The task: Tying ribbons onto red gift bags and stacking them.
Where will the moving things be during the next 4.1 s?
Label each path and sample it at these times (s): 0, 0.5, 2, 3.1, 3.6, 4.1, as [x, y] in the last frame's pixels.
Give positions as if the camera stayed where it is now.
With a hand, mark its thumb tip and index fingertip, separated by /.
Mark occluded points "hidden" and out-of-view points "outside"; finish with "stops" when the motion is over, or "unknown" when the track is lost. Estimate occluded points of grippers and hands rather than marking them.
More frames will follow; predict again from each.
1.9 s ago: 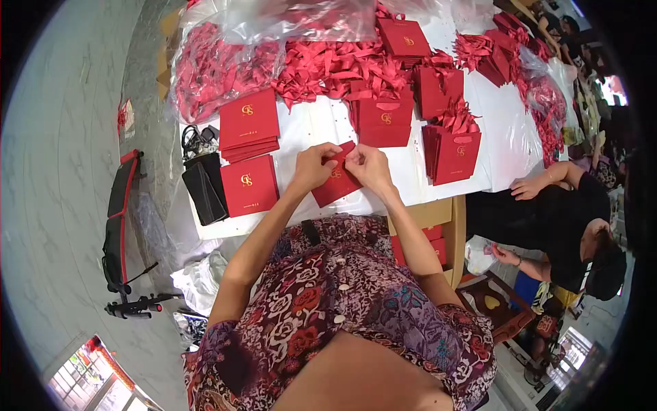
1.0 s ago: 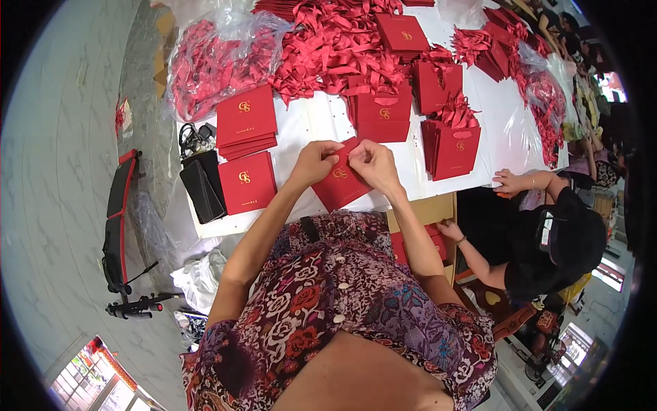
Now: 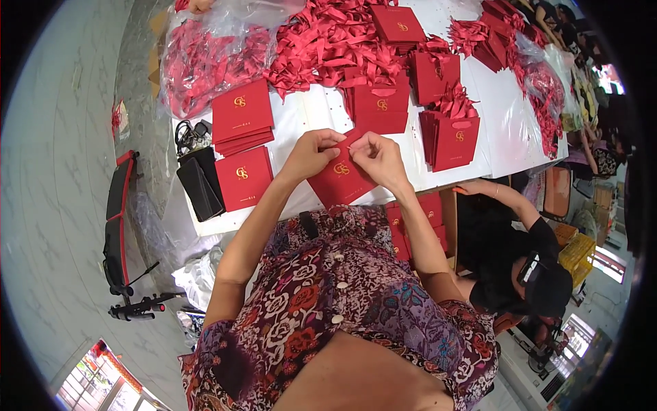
red gift bag with gold logo: [343, 173] [329, 173] [324, 169] [321, 155] [321, 156] [323, 164]
red satin ribbon: hidden hidden [352, 161] [336, 143] [345, 133] [336, 140]
left hand: [336, 152]/[346, 142] [329, 151]/[335, 139] [330, 150]/[327, 147] [314, 160]/[319, 163] [307, 143]/[304, 135] [311, 150]/[308, 136]
right hand: [353, 153]/[355, 151] [344, 148]/[349, 147] [365, 123]/[363, 120] [351, 141]/[358, 133] [328, 152]/[331, 149] [324, 147]/[329, 146]

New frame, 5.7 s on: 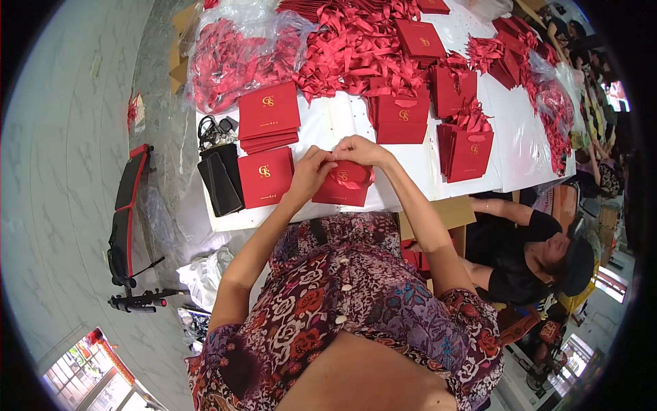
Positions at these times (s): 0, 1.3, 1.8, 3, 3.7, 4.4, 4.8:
red gift bag with gold logo: [342, 182] [342, 178] [338, 168] [347, 176] stops
red satin ribbon: [352, 183] [346, 158] [358, 142] [331, 109] [331, 109] [331, 109] [332, 137]
red satin ribbon: hidden hidden hidden hidden [352, 138] [398, 183] [408, 180]
left hand: [335, 164]/[331, 158] [336, 138]/[335, 135] [327, 176]/[325, 150] [339, 147]/[339, 132] [347, 127]/[351, 120] [348, 169]/[345, 151] [348, 166]/[348, 152]
right hand: [336, 155]/[334, 160] [338, 137]/[340, 140] [357, 120]/[353, 125] [342, 103]/[346, 101] [356, 121]/[359, 121] [387, 151]/[383, 145] [361, 158]/[364, 155]

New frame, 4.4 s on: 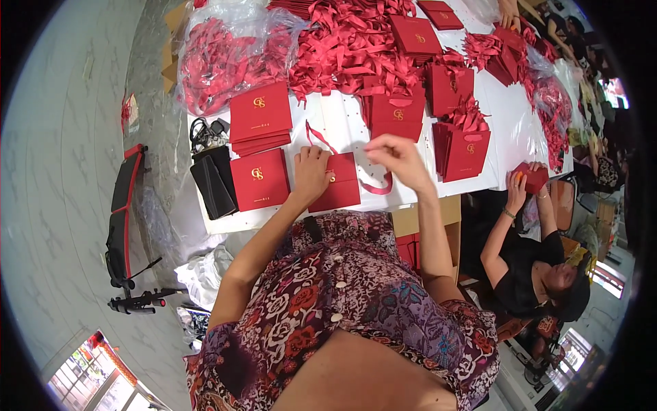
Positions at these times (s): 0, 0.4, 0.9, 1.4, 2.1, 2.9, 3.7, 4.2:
red satin ribbon: [318, 137] [312, 144] [316, 143] [322, 148] [326, 141] [320, 141] [319, 147] [343, 145]
red satin ribbon: [382, 188] [394, 182] [393, 182] [383, 197] [359, 174] [343, 171] [348, 172] [354, 179]
left hand: [332, 173]/[328, 155] [332, 170]/[331, 155] [331, 169]/[334, 156] [333, 175]/[336, 167] [331, 159]/[325, 154] [329, 171]/[327, 165] [315, 175]/[313, 163] [326, 166]/[327, 163]
right hand: [370, 155]/[367, 149] [345, 162]/[348, 159] [342, 162]/[346, 154] [342, 165]/[352, 171] [370, 155]/[369, 152] [353, 157]/[353, 161] [340, 172]/[343, 169] [346, 176]/[348, 172]

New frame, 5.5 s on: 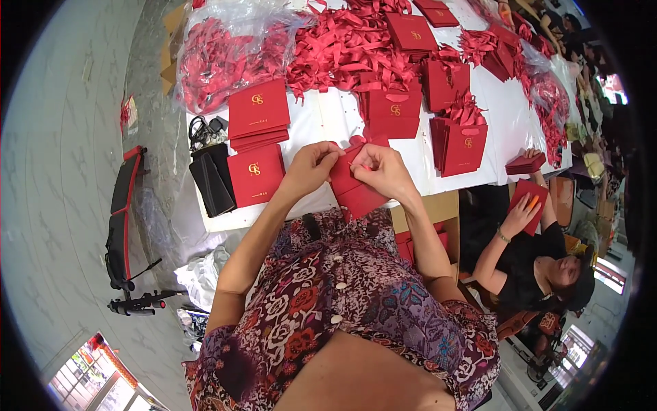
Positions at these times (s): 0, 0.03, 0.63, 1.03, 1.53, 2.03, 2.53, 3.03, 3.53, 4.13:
red gift bag with gold logo: [357, 183] [357, 183] [345, 173] [346, 169] [350, 169] [340, 170] [339, 177] [340, 179] [339, 174] [353, 158]
red satin ribbon: [357, 141] [357, 141] [346, 129] [334, 134] [334, 136] [339, 140] [330, 145] hidden hidden hidden
red satin ribbon: [359, 167] [359, 168] [357, 176] [356, 182] [357, 182] [353, 159] [344, 175] [347, 184] [346, 180] [364, 149]
left hand: [337, 155]/[344, 157] [337, 155]/[344, 157] [340, 152]/[342, 148] [342, 162]/[336, 149] [342, 168]/[342, 160] [327, 163]/[323, 157] [330, 157]/[324, 155] [338, 151]/[337, 156] [336, 143]/[340, 146] [343, 158]/[333, 138]
right hand: [357, 171]/[360, 169] [356, 171]/[359, 168] [348, 160]/[351, 158] [355, 147]/[355, 146] [345, 138]/[343, 141] [370, 134]/[377, 143] [350, 143]/[352, 147] [350, 150]/[351, 149] [346, 152]/[346, 145] [375, 119]/[369, 121]

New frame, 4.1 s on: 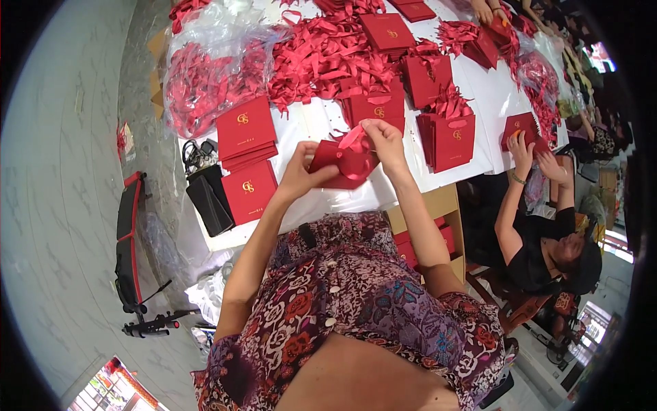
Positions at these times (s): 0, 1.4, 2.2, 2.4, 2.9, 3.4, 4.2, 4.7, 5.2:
red gift bag with gold logo: [343, 164] [361, 106] [342, 149] hidden hidden hidden hidden hidden hidden
stack of red gift bags with ribbon handles: [377, 111] [367, 115] [348, 156] [340, 145] [320, 144] [333, 160] [318, 163] stops
left hand: [332, 166]/[322, 147] [355, 108]/[343, 94] [331, 153]/[331, 140] [316, 164]/[307, 150] [324, 161]/[302, 120] [332, 147]/[318, 132] [281, 157]/[268, 152] [304, 158]/[304, 151] [283, 150]/[277, 142]
right hand: [360, 124]/[355, 126] [369, 101]/[390, 85] [353, 142]/[373, 123] [345, 152]/[360, 129] [327, 171]/[337, 136] [342, 188]/[350, 135] [346, 182]/[344, 157] stops

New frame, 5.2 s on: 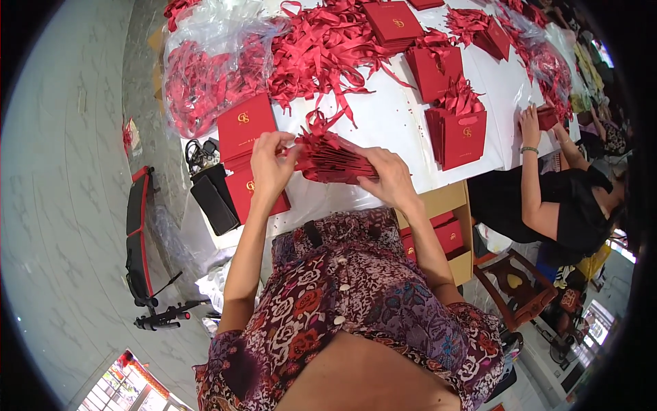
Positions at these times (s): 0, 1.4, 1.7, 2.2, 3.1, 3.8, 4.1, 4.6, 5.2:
stack of red gift bags with ribbon handles: [335, 161] [341, 158] [350, 160] [357, 157] stops
left hand: [298, 146]/[291, 139] [332, 179]/[317, 124] [330, 179]/[330, 141] [343, 184]/[337, 141] [343, 171]/[338, 142] [342, 169]/[337, 143] [344, 166]/[339, 141] stops
right hand: [364, 179]/[361, 151] [360, 185]/[364, 149] [391, 164]/[402, 145] [404, 153]/[393, 143] [375, 184]/[382, 176] [383, 173]/[396, 162] [383, 190]/[386, 180] [377, 173]/[388, 158] [378, 190]/[383, 181]

